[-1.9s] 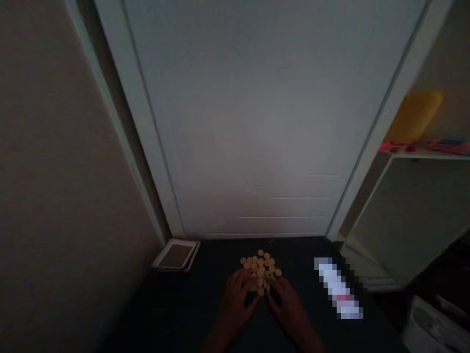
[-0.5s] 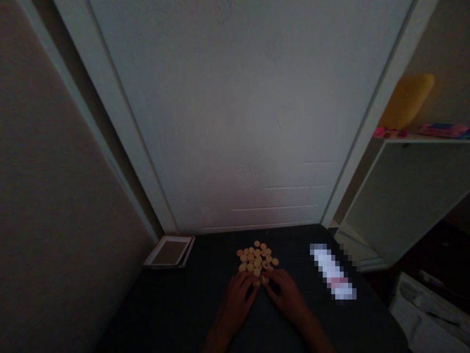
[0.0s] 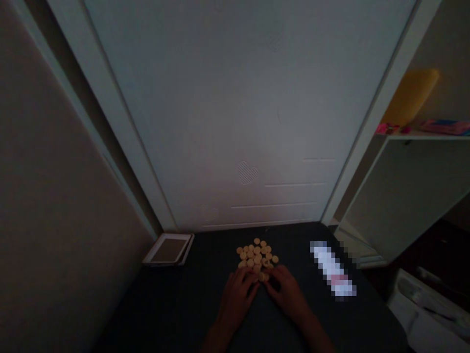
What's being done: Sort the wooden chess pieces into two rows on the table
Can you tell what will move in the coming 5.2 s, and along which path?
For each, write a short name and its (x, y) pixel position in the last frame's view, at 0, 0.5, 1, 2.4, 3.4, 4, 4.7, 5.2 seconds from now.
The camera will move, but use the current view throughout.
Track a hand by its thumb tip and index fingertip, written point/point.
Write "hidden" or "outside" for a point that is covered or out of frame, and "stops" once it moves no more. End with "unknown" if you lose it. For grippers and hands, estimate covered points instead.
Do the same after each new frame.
round wooden chess piece: hidden hidden (241, 263) (230, 261) (228, 262) (229, 261) hidden hidden
round wooden chess piece: hidden hidden hidden hidden hidden (249, 254) (278, 244) (279, 250)
left hand: (254, 285)/(261, 278) (254, 283)/(257, 269) (246, 275)/(246, 262) (230, 264)/(232, 260) (228, 267)/(226, 266) (228, 269)/(228, 271) (235, 261)/(235, 257) (239, 255)/(240, 253)
right hand: (268, 283)/(263, 274) (275, 277)/(270, 271) (271, 269)/(268, 263) (279, 258)/(277, 254) (265, 251)/(263, 252) (250, 260)/(250, 257) (279, 246)/(279, 246) (281, 246)/(280, 252)

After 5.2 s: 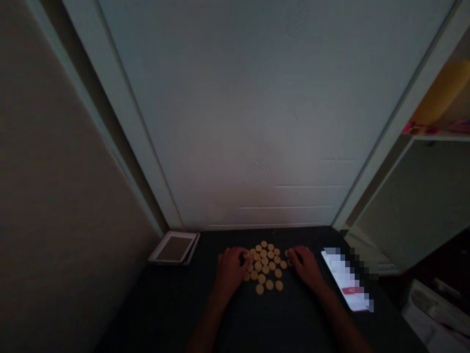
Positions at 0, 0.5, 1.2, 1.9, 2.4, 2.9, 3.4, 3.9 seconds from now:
round wooden chess piece: hidden hidden hidden (263, 252) (287, 246) (288, 252) stops
left hand: (247, 257)/(248, 255) (245, 252)/(244, 251) (259, 255)/(259, 254) (259, 255)/(258, 254) (255, 255)/(256, 256) (255, 265)/(256, 260) (253, 244)/(254, 245) (261, 246)/(261, 243)
right hand: (290, 251)/(289, 256) (291, 254)/(287, 255) (279, 271)/(275, 259) (264, 255)/(264, 255) (288, 250)/(286, 247) (294, 250)/(288, 246) (298, 249)/(293, 240) (301, 246)/(297, 238)

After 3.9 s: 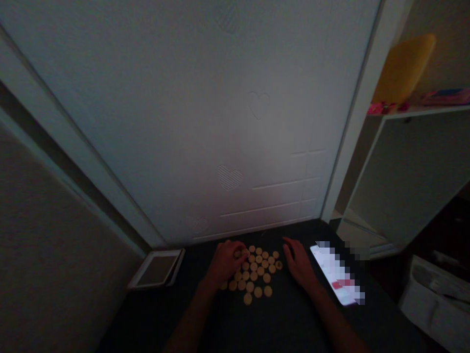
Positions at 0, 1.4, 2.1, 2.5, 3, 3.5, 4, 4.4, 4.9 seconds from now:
pile of round wooden chess pieces: (253, 271) (247, 260) (242, 253) stops
wooden chess piece with black character: hidden hidden hidden (269, 259) (270, 259) (273, 266) (276, 276) (279, 276) (263, 290)
left hand: (246, 254)/(246, 250) (249, 279)/(247, 250) (238, 265)/(235, 244) (228, 285)/(230, 285) (229, 292)/(231, 287) (231, 305)/(234, 300) (230, 303)/(233, 300) (230, 302)/(233, 299) (256, 292)/(259, 288)
right hand: (286, 247)/(283, 239) (253, 276)/(253, 246) (254, 258)/(253, 240) (273, 276)/(270, 261) (273, 278)/(268, 261) (274, 273)/(272, 268) (277, 279)/(274, 274) (281, 275)/(277, 268) (260, 297)/(260, 285)

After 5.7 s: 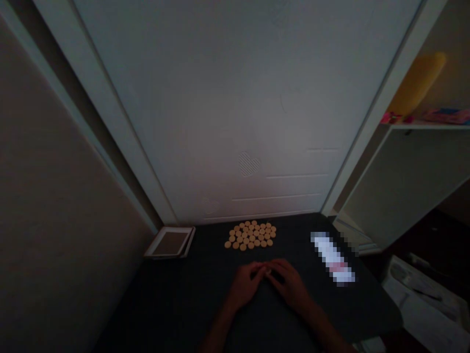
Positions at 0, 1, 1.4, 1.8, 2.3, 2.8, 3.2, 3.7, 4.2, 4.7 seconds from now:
wooden chess piece with black character: (266, 268) (288, 248) stops
wooden chess piece with red character: hidden hidden (270, 243) (270, 243) (270, 243) (270, 244) (273, 258) (266, 254) (264, 252) (260, 256)
left hand: (266, 269)/(271, 268) (267, 272)/(269, 276) (268, 273)/(269, 277) (268, 273)/(268, 277) (265, 269)/(269, 271) (273, 258)/(278, 248) (272, 267)/(278, 262) (268, 258)/(269, 253) (267, 256)/(265, 249) (263, 259)/(263, 254)
right hand: (270, 277)/(265, 266) (293, 255)/(288, 246) (293, 255)/(288, 247) (293, 256)/(288, 247) (294, 256)/(289, 248) (294, 256)/(288, 247) (294, 257)/(288, 248) (294, 255)/(289, 247) (269, 258)/(263, 251) (264, 261)/(259, 256)

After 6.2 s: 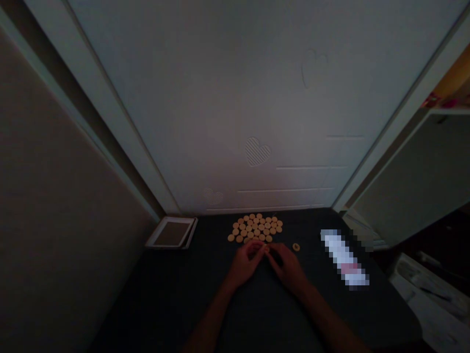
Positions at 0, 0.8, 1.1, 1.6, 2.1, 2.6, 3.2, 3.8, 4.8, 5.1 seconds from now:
wooden chess piece with red character: (266, 249) (265, 251) (264, 250) (265, 252) (266, 251) (268, 251) (271, 250) (282, 250) (286, 247) (287, 246)
right hand: (269, 257)/(265, 248) (269, 259)/(266, 248) (269, 259)/(265, 247) (269, 259)/(265, 249) (269, 258)/(266, 248) (269, 258)/(267, 247) (272, 255)/(269, 248) (284, 252)/(281, 249) (287, 251)/(283, 247) (287, 247)/(285, 244)

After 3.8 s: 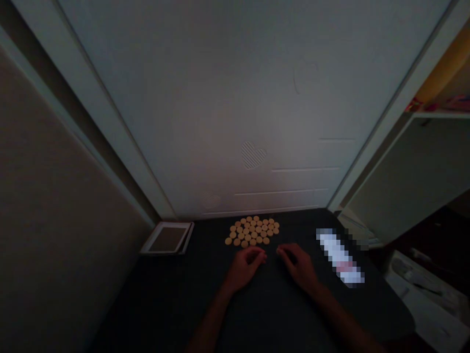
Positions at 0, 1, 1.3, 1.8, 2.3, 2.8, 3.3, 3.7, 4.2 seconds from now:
wooden chess piece with red character: (280, 252) (283, 248) (285, 247) (285, 248) (288, 249) stops
left hand: (265, 255)/(266, 255) (266, 257)/(266, 256) (267, 257)/(267, 256) (266, 256)/(266, 257) (266, 257)/(267, 257) (266, 257)/(267, 257) (265, 256)/(266, 256) (251, 250)/(254, 246) (248, 252)/(252, 248)
right hand: (282, 253)/(279, 250) (285, 253)/(281, 248) (285, 248)/(283, 245) (284, 252)/(284, 243) (287, 251)/(286, 245) (289, 252)/(287, 247) (290, 253)/(289, 244) (267, 264)/(262, 257) (267, 254)/(262, 245)

